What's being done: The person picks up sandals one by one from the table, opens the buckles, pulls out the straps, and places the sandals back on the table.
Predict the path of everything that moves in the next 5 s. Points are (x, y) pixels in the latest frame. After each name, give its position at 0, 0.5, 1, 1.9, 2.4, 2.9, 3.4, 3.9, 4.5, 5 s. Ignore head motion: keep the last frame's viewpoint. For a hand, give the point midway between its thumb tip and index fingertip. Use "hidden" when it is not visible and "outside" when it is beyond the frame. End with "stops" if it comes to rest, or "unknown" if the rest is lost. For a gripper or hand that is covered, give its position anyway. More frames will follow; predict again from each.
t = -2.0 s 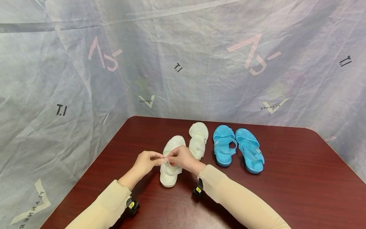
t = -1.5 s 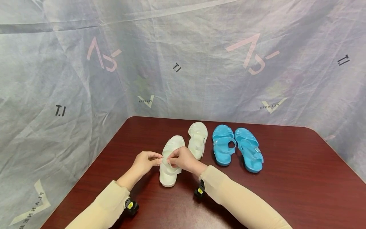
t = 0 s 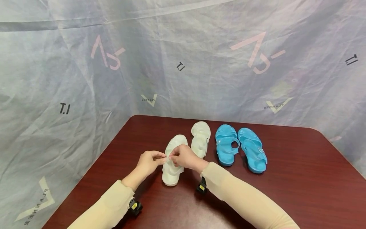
left hand: (166, 159) (164, 159) (165, 158) (164, 161) (164, 162) (166, 165) (167, 167) (167, 167) (168, 163) (169, 160)
right hand: (170, 160) (174, 160) (175, 154) (184, 141) (183, 149) (181, 165) (176, 167) (177, 168) (176, 165) (176, 163)

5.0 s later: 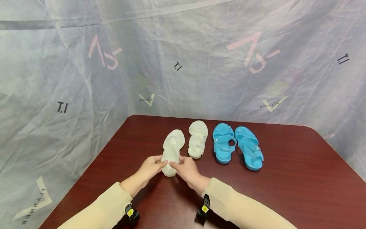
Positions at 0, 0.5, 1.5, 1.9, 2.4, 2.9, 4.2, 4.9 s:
white sandal: (172, 152) (173, 150) (173, 145) (173, 144) (174, 142) (174, 140) (174, 136) (175, 134)
left hand: (166, 159) (167, 157) (170, 153) (170, 151) (169, 148) (170, 146) (171, 141) (173, 140)
right hand: (174, 162) (175, 158) (177, 151) (177, 149) (178, 147) (178, 145) (177, 141) (178, 137)

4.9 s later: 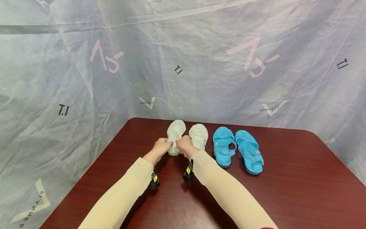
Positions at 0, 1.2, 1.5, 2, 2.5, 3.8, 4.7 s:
left hand: (173, 143) (167, 129) (172, 125) (184, 127) (194, 134) (194, 146) (195, 147)
right hand: (178, 140) (181, 130) (184, 126) (195, 125) (204, 131) (202, 144) (201, 144)

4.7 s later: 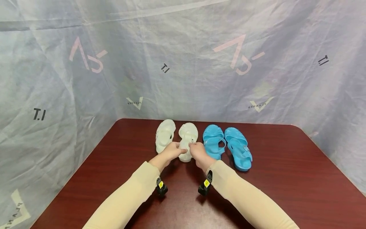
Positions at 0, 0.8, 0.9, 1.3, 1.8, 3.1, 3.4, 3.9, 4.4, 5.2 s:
white sandal: (187, 142) (187, 145) (187, 146) (187, 147) (187, 149) (187, 156) (187, 158) (186, 161) (186, 164) (187, 165)
left hand: (184, 147) (186, 151) (186, 152) (186, 155) (186, 156) (188, 164) (188, 166) (188, 170) (188, 173) (187, 173)
right hand: (191, 144) (191, 147) (191, 147) (191, 150) (190, 152) (193, 158) (193, 160) (193, 164) (191, 166) (194, 166)

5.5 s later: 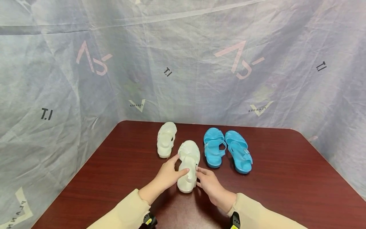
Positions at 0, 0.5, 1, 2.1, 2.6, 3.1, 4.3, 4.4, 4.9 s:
left hand: (185, 163) (198, 161) (200, 165) (198, 168) stops

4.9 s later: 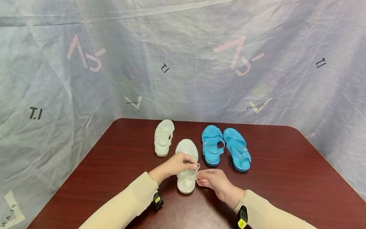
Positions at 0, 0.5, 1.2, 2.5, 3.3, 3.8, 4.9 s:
right hand: (198, 174) (197, 175) (197, 173) (196, 175) (197, 171) (199, 166) (198, 160)

